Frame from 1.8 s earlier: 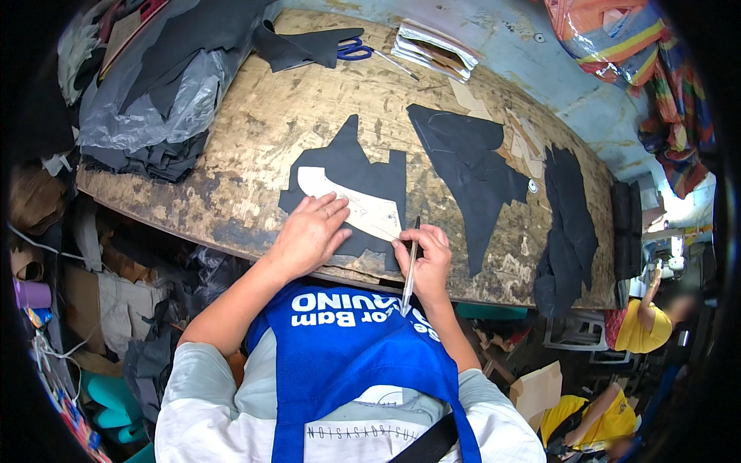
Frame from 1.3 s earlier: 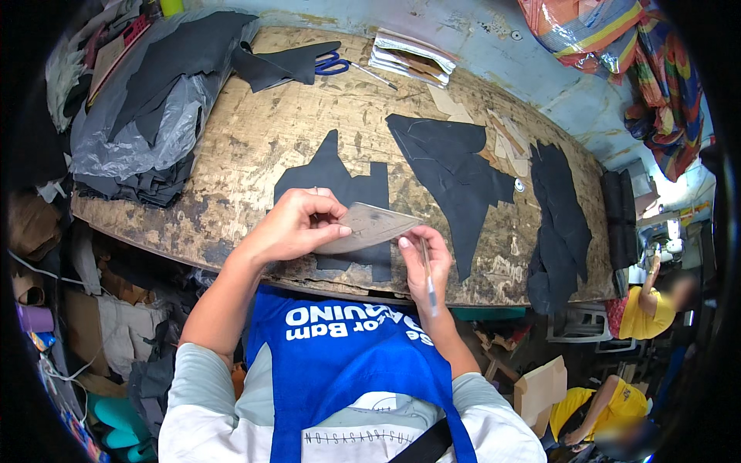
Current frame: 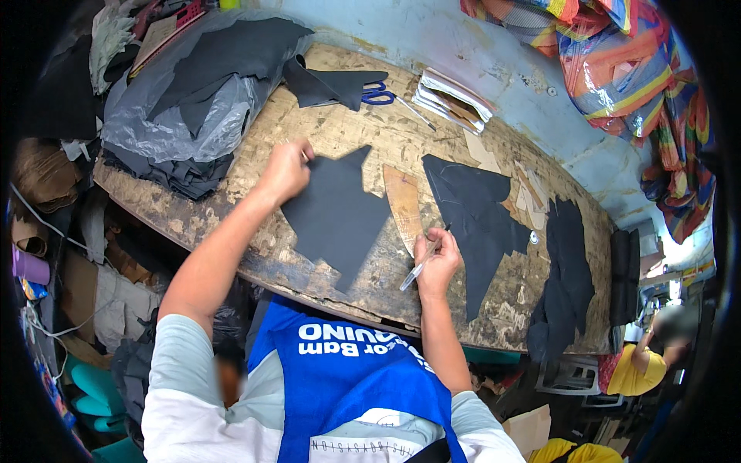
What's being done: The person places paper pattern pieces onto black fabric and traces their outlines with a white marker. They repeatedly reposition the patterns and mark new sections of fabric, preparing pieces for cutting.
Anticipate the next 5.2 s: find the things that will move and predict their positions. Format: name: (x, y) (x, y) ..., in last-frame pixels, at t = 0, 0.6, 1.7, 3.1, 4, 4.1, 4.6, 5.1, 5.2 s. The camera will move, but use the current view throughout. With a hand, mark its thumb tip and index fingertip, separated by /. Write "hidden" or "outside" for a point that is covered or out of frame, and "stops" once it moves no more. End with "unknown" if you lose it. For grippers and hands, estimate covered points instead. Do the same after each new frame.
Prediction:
curved paper pattern: (404, 208) (406, 206) (411, 207) (386, 259) (330, 263) (385, 270) (321, 263) (348, 267) (350, 266)
clear marking pen: (423, 262) (426, 263) (430, 266) (480, 292) (373, 252) (348, 248) (354, 227) (429, 243) (430, 243)
jagged black fabric piece: (335, 213) (318, 179) stops
left hand: (307, 168)/(306, 156) (205, 131)/(177, 152) (121, 143)/(109, 139) (360, 344)/(363, 324) (368, 337)/(362, 284) (367, 337)/(362, 287) (367, 334)/(363, 285) stops
right hand: (421, 238)/(430, 232) (422, 239)/(429, 234) (425, 237)/(432, 235) (442, 266)/(454, 250) (335, 261)/(337, 255) (311, 261)/(314, 259) (326, 232)/(330, 233) (398, 251)/(402, 253) (401, 245)/(403, 248)

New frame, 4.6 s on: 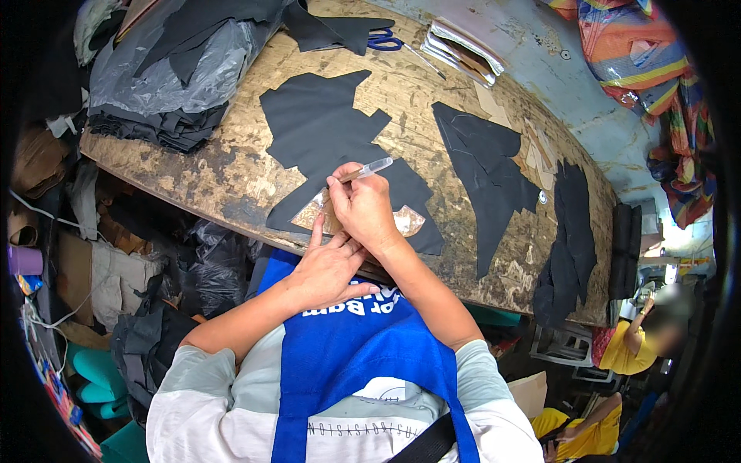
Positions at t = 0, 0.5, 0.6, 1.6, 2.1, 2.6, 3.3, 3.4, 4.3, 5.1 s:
curved paper pattern: (324, 214) (353, 218) (355, 216) (386, 220) (325, 188) (301, 162) (429, 201) (437, 202) (498, 185) (376, 188)
clear marking pen: (361, 174) (441, 194) (441, 193) (316, 220) (438, 241) (430, 245) (487, 253) (490, 255) (534, 265) (450, 257)
jagged black fabric piece: (321, 124) (321, 124) (321, 124) (321, 124) (321, 124) (321, 124) (324, 116) (323, 118) (386, 201) (404, 167)
left hand: (374, 290)/(369, 238) (373, 288)/(368, 236) (372, 287)/(368, 236) (399, 202)/(375, 213) (300, 212)/(291, 174) (275, 187)/(260, 170) (309, 134)/(261, 95) (296, 118)/(251, 92) (331, 171)/(329, 134) (400, 262)/(400, 213)
right hand: (330, 179)/(334, 180) (408, 200)/(411, 203) (410, 195)/(413, 198) (315, 236)/(317, 228) (397, 230)/(393, 230) (397, 233)/(396, 233) (450, 232)/(464, 218) (457, 231)/(472, 219) (511, 231)/(527, 222) (423, 234)/(436, 220)

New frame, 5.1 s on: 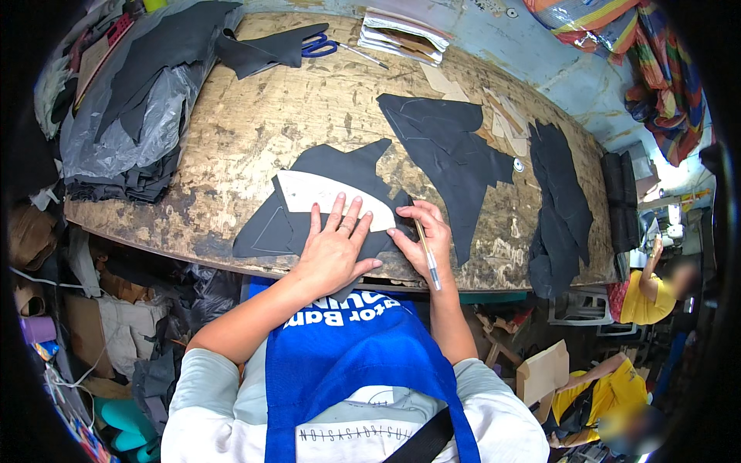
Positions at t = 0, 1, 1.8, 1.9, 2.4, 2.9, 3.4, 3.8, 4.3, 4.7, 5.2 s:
curved paper pattern: (336, 196) (336, 201) (323, 195) (317, 194) (372, 203) (306, 198) (322, 197) (335, 196) (333, 196) (329, 193) (322, 198)
clear marking pen: (426, 249) (449, 238) (394, 195) (374, 187) (310, 169) (329, 163) (415, 175) (429, 199) (425, 214) (419, 211) (351, 190)
right hand: (394, 231)/(403, 214) (421, 212)/(418, 206) (354, 201)/(353, 197) (330, 201)/(329, 199) (285, 195)/(293, 192) (309, 174)/(314, 174) (381, 186)/(385, 186) (398, 201)/(402, 201) (388, 220)/(390, 223) (375, 214)/(376, 215) (316, 211)/(319, 209)

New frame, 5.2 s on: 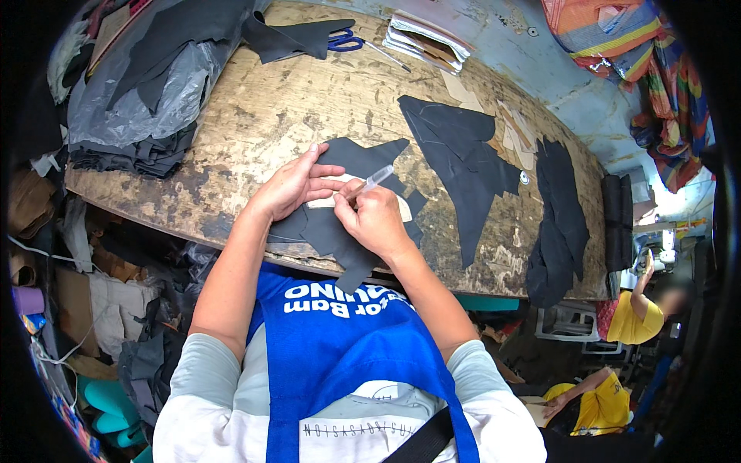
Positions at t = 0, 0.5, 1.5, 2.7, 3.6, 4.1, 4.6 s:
curved paper pattern: (336, 191) (353, 194) (347, 189) (328, 199) (234, 175) (234, 170) (234, 162)
clear marking pen: (368, 185) (424, 197) (432, 221) (423, 182) (406, 212) (456, 223) (467, 225)
jagged black fabric piece: (333, 227) (333, 227) (333, 227) (333, 227) (356, 194) (409, 185) (466, 181)
left hand: (311, 143)/(325, 150) (322, 147)/(327, 148) (373, 236)/(376, 209) (317, 217)/(313, 192) (232, 192)/(218, 164) (229, 192)/(218, 173) (231, 179)/(221, 158)
right hand: (331, 202)/(335, 201) (381, 199)/(383, 199) (399, 219)/(399, 220) (382, 176)/(382, 177) (400, 189)/(411, 179) (449, 182)/(456, 174) (478, 194)/(481, 187)

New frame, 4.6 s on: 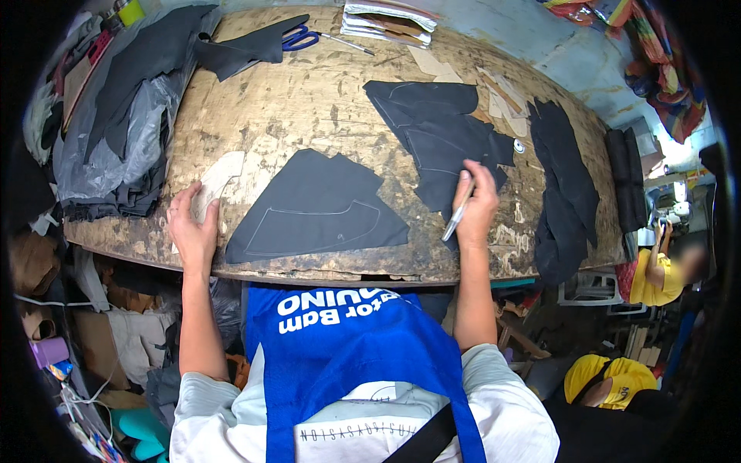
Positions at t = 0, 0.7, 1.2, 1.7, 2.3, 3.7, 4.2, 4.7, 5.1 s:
curved paper pattern: (211, 185) (353, 126) (488, 69) (499, 88) stops
clear marking pen: (460, 208) (417, 167) (483, 96) (439, 86) (476, 58) (447, 136) stops
triangular black fabric piece: (317, 213) (330, 207) (330, 214) (326, 175) (308, 168) stops
folded black fabric strip: (243, 49) (243, 49) (243, 49) (243, 49) (246, 46) (259, 95) stops
wing-shaped paper pattern: (434, 66) (434, 66) (434, 66) (430, 68) (450, 34) (423, 131) stops
translucent plastic bag: (119, 150) (119, 150) (119, 150) (119, 150) (119, 150) (133, 138) (134, 104) (137, 135) (112, 131)
left hand: (210, 203)/(197, 185) (297, 171)/(274, 132) (295, 199)/(284, 184) (295, 156)/(295, 143) (257, 67)/(250, 61) (141, 148)/(123, 184) (100, 132)/(105, 118) (133, 156)/(108, 164) (119, 142)/(118, 134)
right hand: (467, 173)/(469, 165) (395, 128)/(394, 112) (479, 79)/(494, 73) (427, 83)/(451, 67) (457, 39)/(465, 37) (434, 119)/(444, 109) stops

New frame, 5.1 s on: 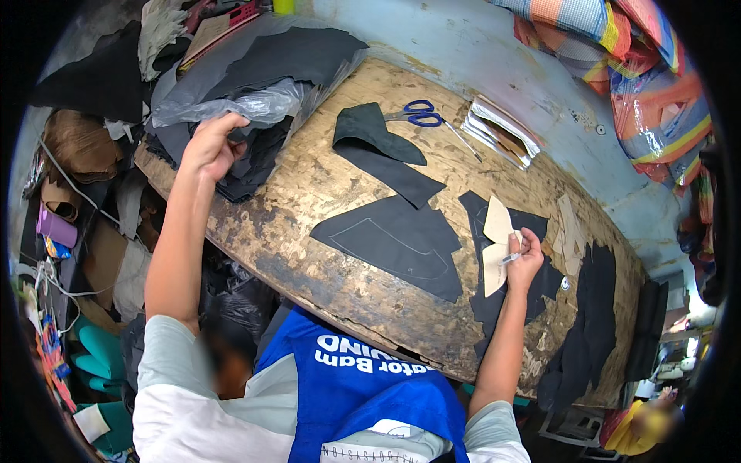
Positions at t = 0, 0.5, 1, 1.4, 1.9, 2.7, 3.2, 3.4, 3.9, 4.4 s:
clear marking pen: (514, 256) (516, 256) (411, 310) (462, 327) (510, 339) (577, 233) (292, 211) (248, 169) (265, 110) (268, 132)
translucent plastic bag: (237, 108) (246, 139) (246, 139) (246, 139) (246, 139) (246, 139) (255, 130) (250, 107) (241, 56) (253, 85)
long black fabric piece: (257, 150) (258, 223) (322, 258) (371, 260) (400, 261) (386, 135) (278, 60) stops
dark green-black fabric piece: hidden hidden hidden hidden hidden hidden hidden hidden (248, 85) (249, 118)
left hand: (241, 123)/(241, 114) (248, 289)/(262, 258) (361, 355)/(373, 348) (296, 207)/(334, 206) (265, 179)/(280, 169) (235, 42)/(238, 30) (212, 137)/(218, 117) (213, 94)/(216, 87) (226, 49)/(231, 45) (232, 68)/(239, 63)
right hand: (512, 235)/(520, 229) (512, 235)/(520, 229) (379, 292)/(373, 273) (449, 329)/(456, 316) (493, 334)/(509, 324) (557, 202)/(567, 204) (275, 192)/(273, 185) (238, 166)/(235, 150) (261, 111)/(272, 71) (268, 128)/(266, 118)

